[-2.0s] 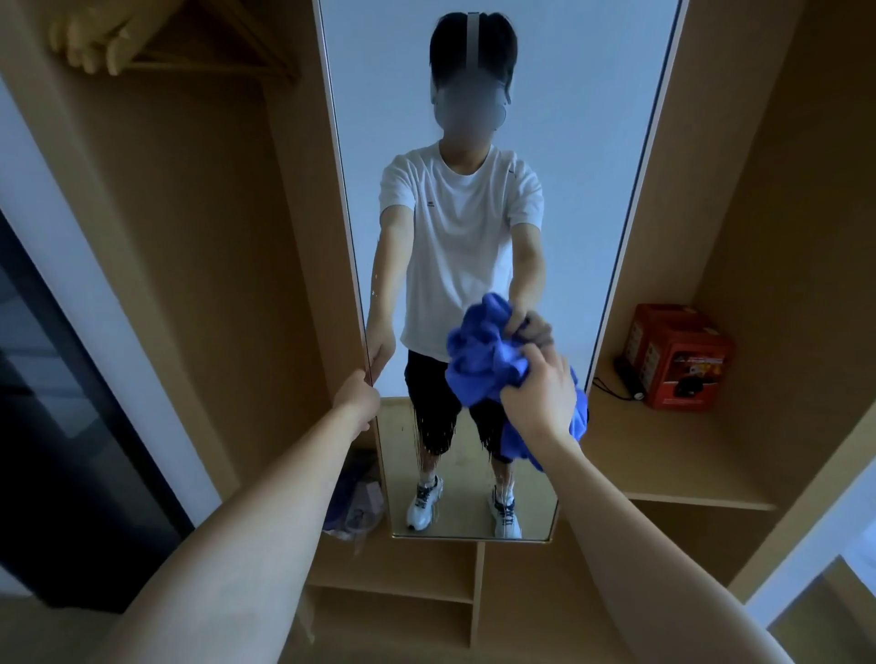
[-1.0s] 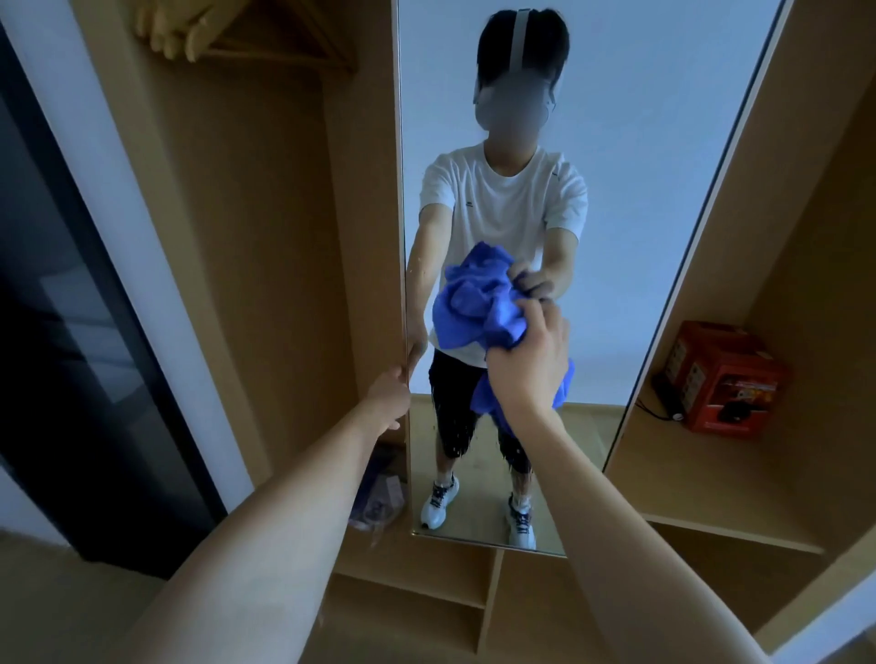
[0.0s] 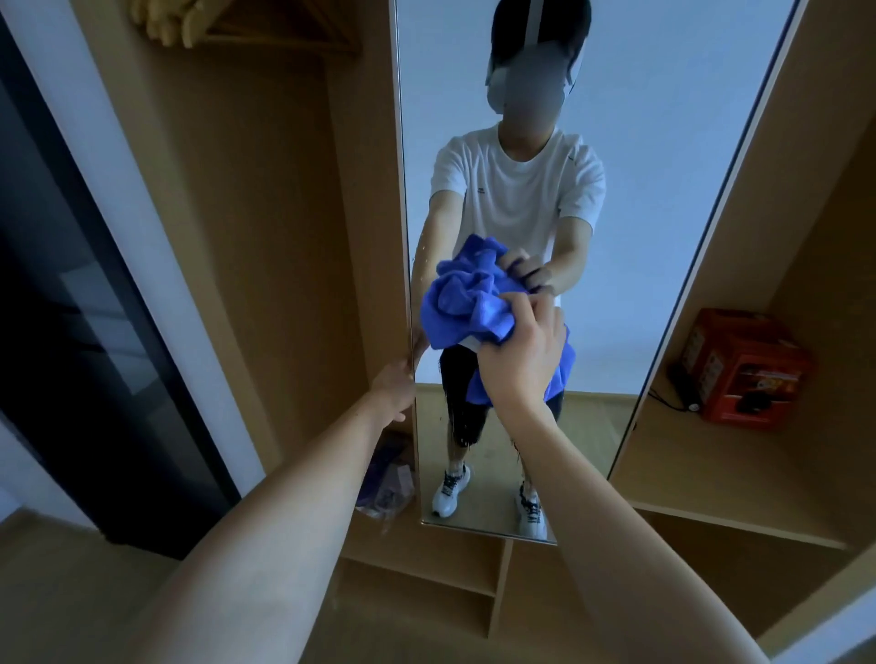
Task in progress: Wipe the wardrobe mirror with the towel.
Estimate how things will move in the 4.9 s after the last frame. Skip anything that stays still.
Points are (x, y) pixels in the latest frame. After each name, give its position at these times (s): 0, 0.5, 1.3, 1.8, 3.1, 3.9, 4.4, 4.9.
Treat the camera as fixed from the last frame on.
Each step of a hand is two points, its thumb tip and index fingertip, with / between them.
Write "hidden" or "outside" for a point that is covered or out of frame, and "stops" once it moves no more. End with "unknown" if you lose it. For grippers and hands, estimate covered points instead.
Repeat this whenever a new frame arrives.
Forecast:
blue towel: (490, 322) (510, 473) (486, 439) (474, 372) (515, 453) (543, 397) (565, 335) (556, 459)
left hand: (410, 374)/(411, 367) (406, 374)/(400, 355) (410, 373)/(403, 354) (416, 373)/(411, 357) (409, 375)/(399, 354) stops
right hand: (495, 337)/(499, 309) (497, 464)/(495, 450) (469, 469)/(467, 447) (474, 382)/(474, 350) (486, 482)/(483, 461) (534, 418)/(536, 399) (581, 349)/(585, 319) (559, 466)/(554, 437)

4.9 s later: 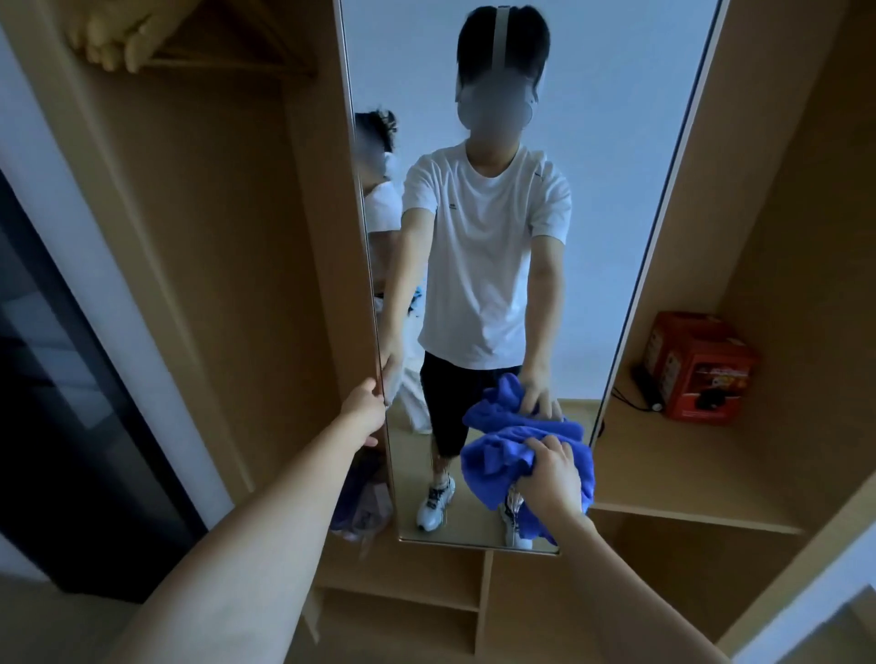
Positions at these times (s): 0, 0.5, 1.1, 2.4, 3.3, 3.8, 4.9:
blue towel: (527, 468) (552, 366) (537, 390) (517, 425) (466, 410) (456, 441) (453, 402)
left hand: (375, 396)/(369, 375) (379, 398)/(376, 375) (380, 396)/(376, 377) (377, 399)/(374, 377) (381, 402)/(381, 386) (380, 402)/(380, 387) (382, 422)/(382, 408)
right hand: (530, 475)/(524, 446) (562, 383)/(572, 355) (555, 397)/(560, 370) (508, 446)/(514, 426) (457, 436)/(462, 420) (452, 455)/(460, 436) (460, 424)/(469, 391)

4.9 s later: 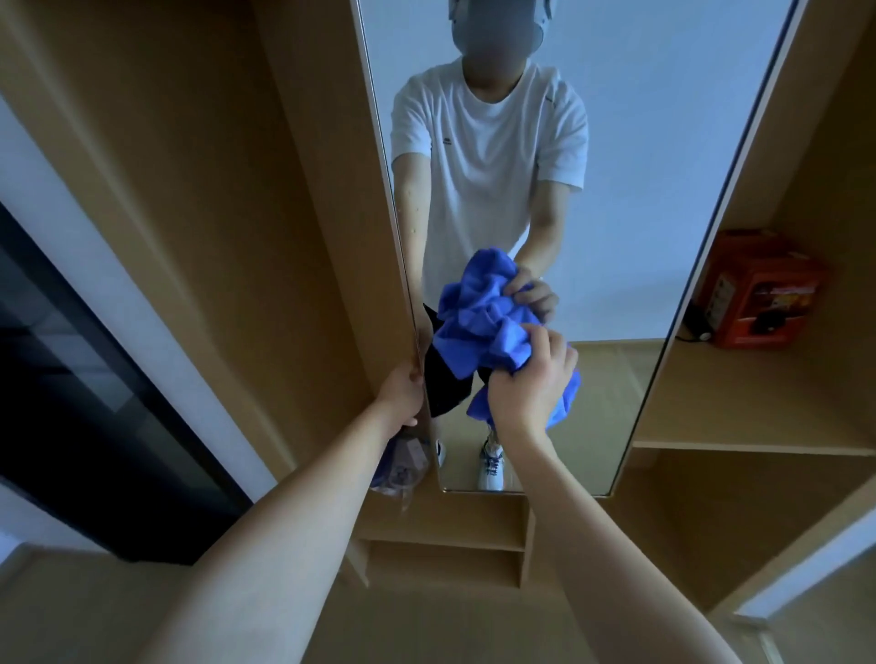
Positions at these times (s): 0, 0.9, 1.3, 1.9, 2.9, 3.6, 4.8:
blue towel: (500, 349) (509, 412) (519, 433) (573, 390) (586, 454) (581, 463) (488, 407)
left hand: (418, 379)/(414, 364) (421, 393)/(422, 384) (421, 401)/(419, 391) (427, 410)/(426, 408) (425, 413)/(424, 406) (428, 410)/(427, 412) (428, 431)/(425, 413)
right hand: (510, 374)/(517, 336) (517, 423)/(531, 406) (520, 446)/(531, 424) (589, 408)/(603, 392) (589, 452)/(607, 444) (592, 468)/(604, 455) (486, 416)/(493, 402)

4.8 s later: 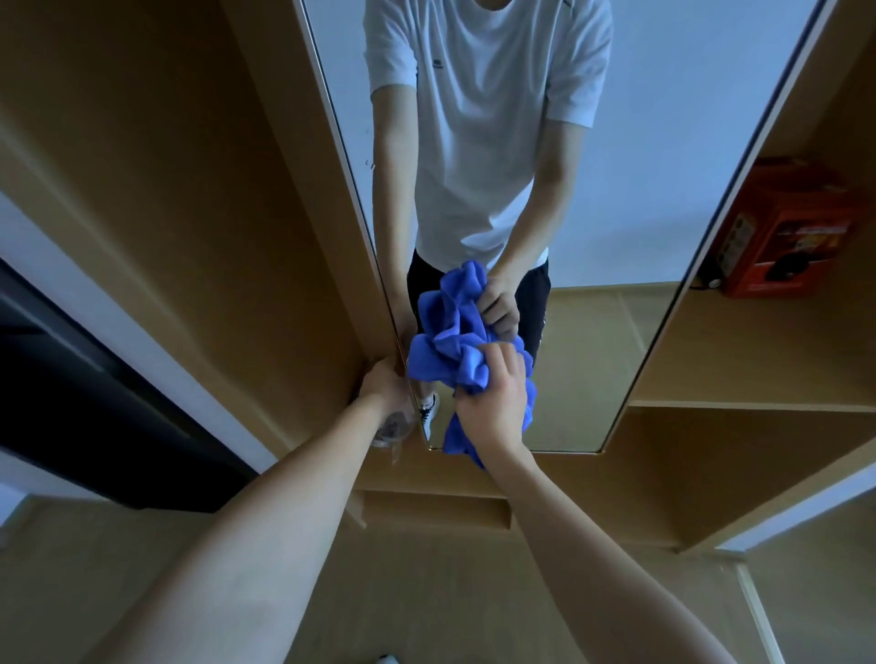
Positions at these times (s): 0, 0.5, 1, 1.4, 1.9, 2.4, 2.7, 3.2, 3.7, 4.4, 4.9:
blue towel: (468, 371) (472, 426) (469, 428) (434, 449) (502, 452) (502, 443) (519, 444) (576, 440) (582, 439) (603, 388) (590, 390)
left hand: (407, 394)/(404, 374) (401, 378)/(409, 363) (400, 378)/(404, 359) (400, 380)/(406, 360) (399, 382)/(406, 344) (400, 380)/(407, 362) (400, 381)/(407, 370) (398, 383)/(406, 373) (398, 385)/(406, 377) stops
right hand: (466, 382)/(473, 366) (464, 437)/(466, 420) (461, 439)/(457, 417) (435, 466)/(447, 437) (505, 459)/(524, 456) (510, 444)/(521, 442) (523, 441)/(537, 439) (588, 438)/(603, 444) (592, 438)/(609, 446) (610, 383)/(623, 375) (601, 387)/(610, 375)

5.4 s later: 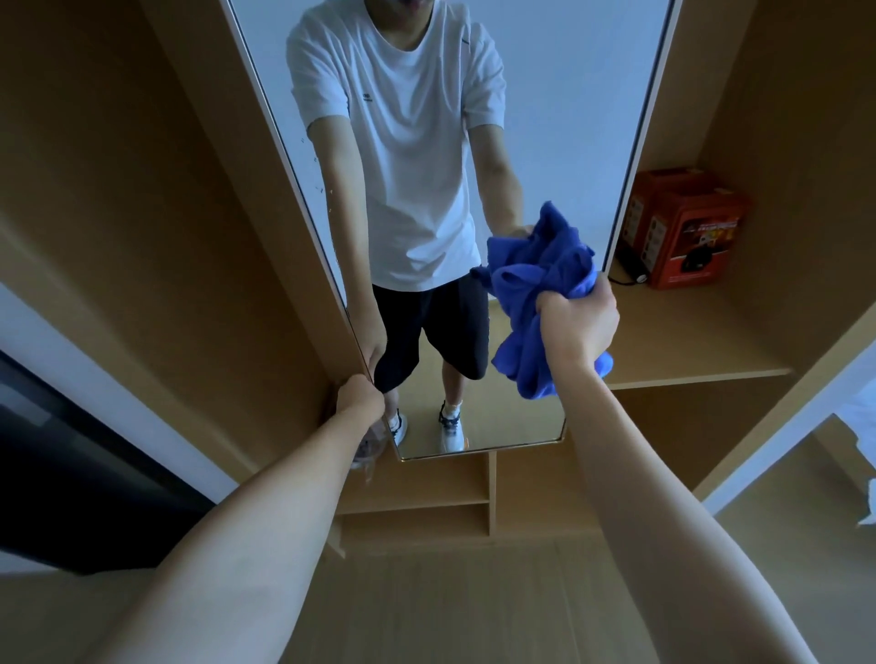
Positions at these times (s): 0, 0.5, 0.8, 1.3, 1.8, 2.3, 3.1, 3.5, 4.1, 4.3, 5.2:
blue towel: (545, 303) (505, 381) (425, 283) (426, 396) (317, 203) outside outside outside outside outside outside
left hand: (368, 395)/(367, 394) (368, 393)/(365, 390) (360, 387)/(360, 375) (345, 372)/(360, 358) (295, 220)/(309, 211) outside outside outside outside outside outside
right hand: (556, 302)/(565, 289) (504, 377)/(510, 371) (418, 288)/(440, 268) (410, 396)/(424, 378) (325, 202)/(334, 163) outside outside unknown

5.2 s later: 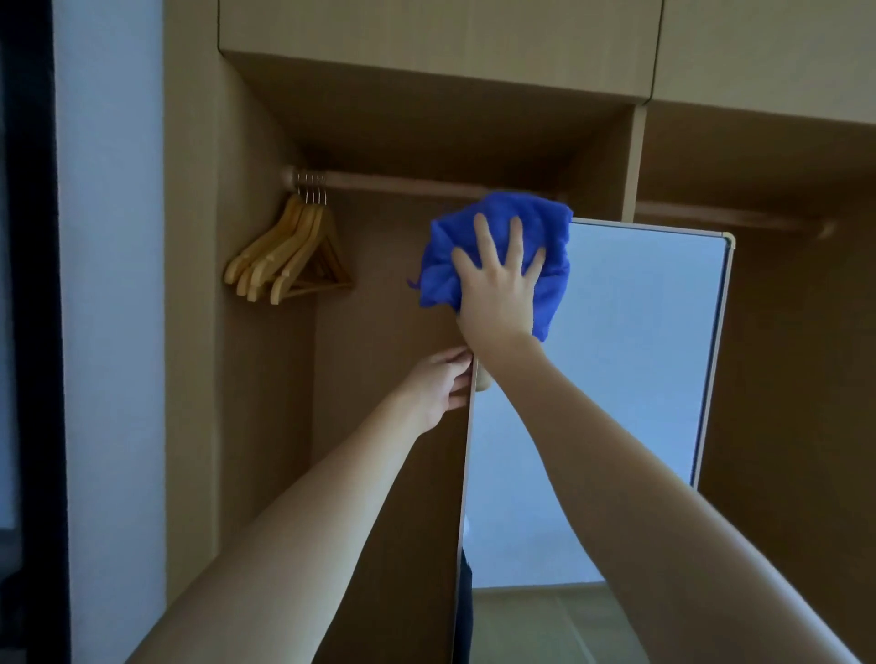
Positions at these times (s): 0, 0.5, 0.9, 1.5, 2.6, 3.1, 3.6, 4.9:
blue towel: (495, 260) (473, 324) (486, 314) (465, 311) (475, 418) (477, 345) (459, 466) (465, 549)
left hand: (469, 365)/(482, 355) (463, 393)/(475, 383) (462, 431)/(469, 421) (458, 471)/(459, 464) (451, 504)/(454, 494) (449, 529)/(452, 515) (445, 544)/(450, 533) (443, 609)/(453, 606)
right hand: (467, 299)/(466, 267) (466, 352)/(463, 315) (459, 351)/(459, 325) (445, 350)/(445, 316) (429, 469)/(449, 444) (449, 378)/(449, 354) (444, 504)/(433, 479) (453, 605)/(446, 570)

